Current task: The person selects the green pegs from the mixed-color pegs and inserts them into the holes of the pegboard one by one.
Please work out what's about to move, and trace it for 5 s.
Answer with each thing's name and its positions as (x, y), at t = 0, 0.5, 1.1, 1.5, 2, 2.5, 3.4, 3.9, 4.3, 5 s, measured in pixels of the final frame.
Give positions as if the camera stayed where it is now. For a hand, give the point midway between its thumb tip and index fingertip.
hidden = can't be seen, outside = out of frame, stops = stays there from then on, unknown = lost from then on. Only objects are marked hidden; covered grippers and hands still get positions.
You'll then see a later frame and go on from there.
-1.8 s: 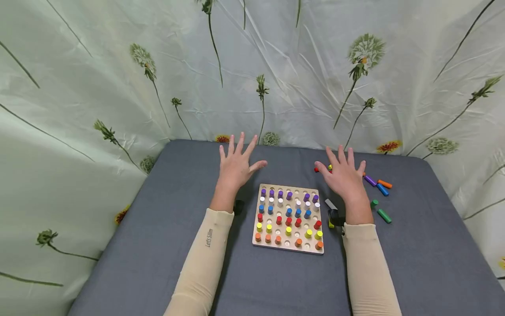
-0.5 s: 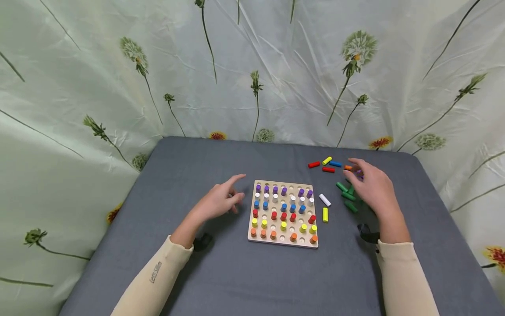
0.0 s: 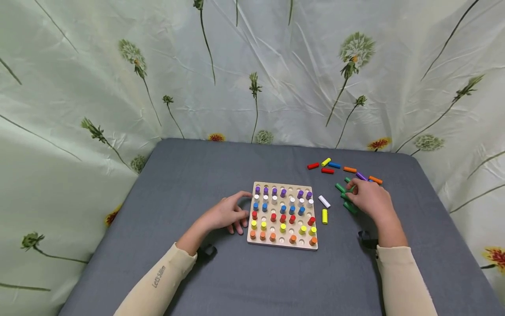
green peg: (346, 197) (345, 196) (329, 182) (311, 176) (292, 172) (269, 172) (258, 183) stops
right hand: (347, 193) (342, 198) (329, 186) (311, 179) (291, 174) (269, 174) (256, 184) (258, 182) (275, 174) (323, 169)

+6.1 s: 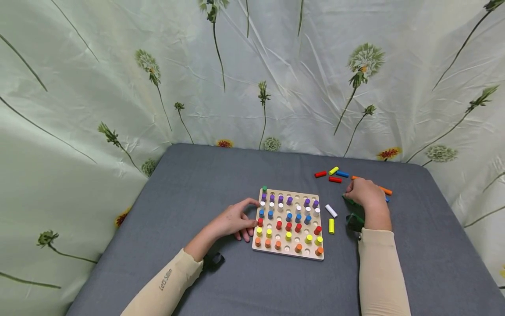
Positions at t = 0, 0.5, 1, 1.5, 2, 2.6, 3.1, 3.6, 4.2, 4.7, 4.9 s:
green peg: (347, 197) (346, 197) (336, 183) (320, 180) (302, 180) (285, 180) (275, 184) (272, 188) stops
right hand: (347, 198) (346, 196) (336, 186) (320, 183) (302, 183) (284, 182) (274, 186) (271, 190) (271, 193) (280, 180) (288, 177)

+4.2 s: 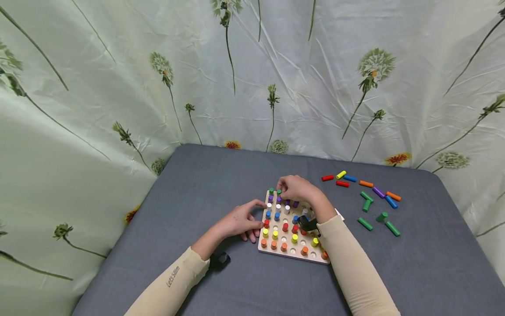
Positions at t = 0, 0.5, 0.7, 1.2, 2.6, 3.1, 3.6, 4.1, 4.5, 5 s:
green peg: (367, 197) (367, 197) (367, 197) hidden (366, 198) (360, 191) (341, 180) (327, 178) (317, 179) (300, 184)
right hand: (278, 194) (288, 182) (296, 179) (322, 181) (367, 193) (361, 192) (340, 182) (325, 181) (315, 181) (298, 186)

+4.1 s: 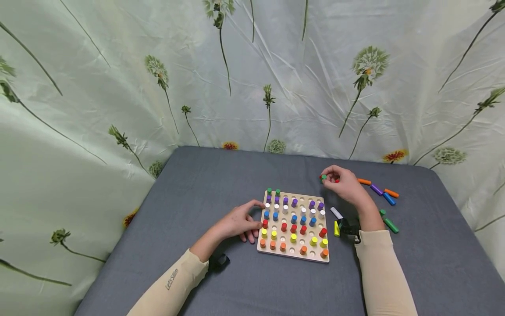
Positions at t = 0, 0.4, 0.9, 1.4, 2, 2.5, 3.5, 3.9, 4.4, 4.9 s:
green peg: (324, 177) (314, 178) (298, 184) (288, 190) stops
right hand: (322, 180) (312, 180) (296, 186) (288, 191) (285, 194) (284, 195) (314, 174) (329, 172) (345, 177) (365, 195)

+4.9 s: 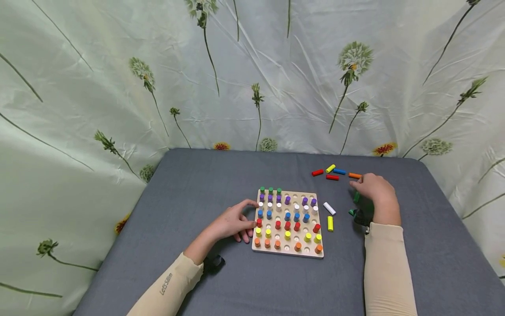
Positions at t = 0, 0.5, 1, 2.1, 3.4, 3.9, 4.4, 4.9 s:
green peg: (357, 197) (358, 199) hidden (314, 177) (288, 190) stops
right hand: (356, 190) (364, 193) (351, 189) (312, 179) (287, 192) (287, 194) (287, 193) (304, 183)

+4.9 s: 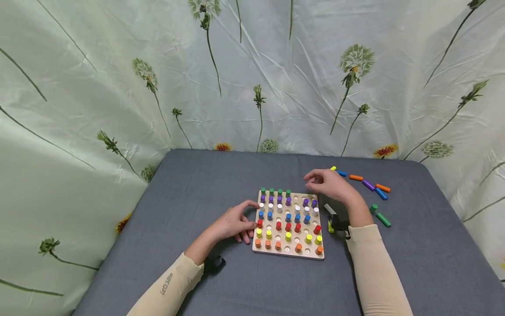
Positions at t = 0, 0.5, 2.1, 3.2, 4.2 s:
green peg: (373, 209) hidden hidden (338, 186) (303, 190)
right hand: (305, 184) (328, 184) (371, 208) (335, 189) (301, 194)

